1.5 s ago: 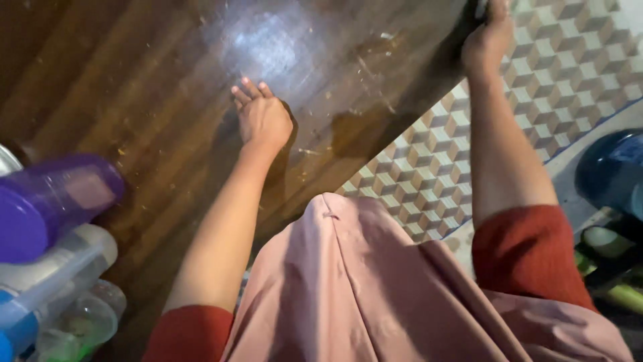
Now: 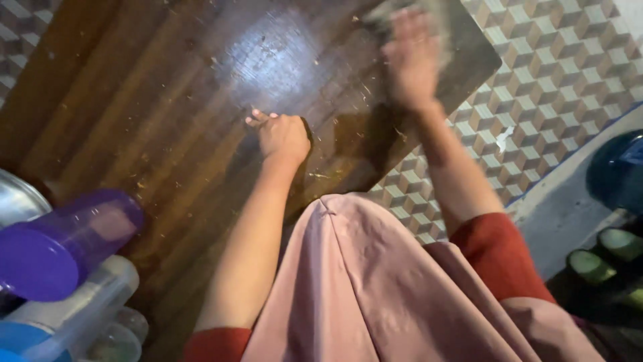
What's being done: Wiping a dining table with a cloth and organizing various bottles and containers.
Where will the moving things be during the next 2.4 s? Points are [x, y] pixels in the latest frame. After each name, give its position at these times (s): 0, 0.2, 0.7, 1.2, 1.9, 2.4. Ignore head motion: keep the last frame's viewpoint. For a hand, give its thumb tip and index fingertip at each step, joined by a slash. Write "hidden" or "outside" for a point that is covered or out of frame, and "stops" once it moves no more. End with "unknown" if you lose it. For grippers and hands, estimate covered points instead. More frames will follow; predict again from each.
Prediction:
grey cleaning cloth: [404, 20] [495, 32] [387, 79] [499, 98] outside outside
left hand: [296, 134]/[286, 123] [297, 132]/[289, 126] [292, 138]/[278, 125] [331, 145]/[313, 122] outside outside
right hand: [387, 57]/[395, 24] [478, 56]/[490, 28] [392, 116]/[375, 90] [575, 88]/[540, 72] outside outside

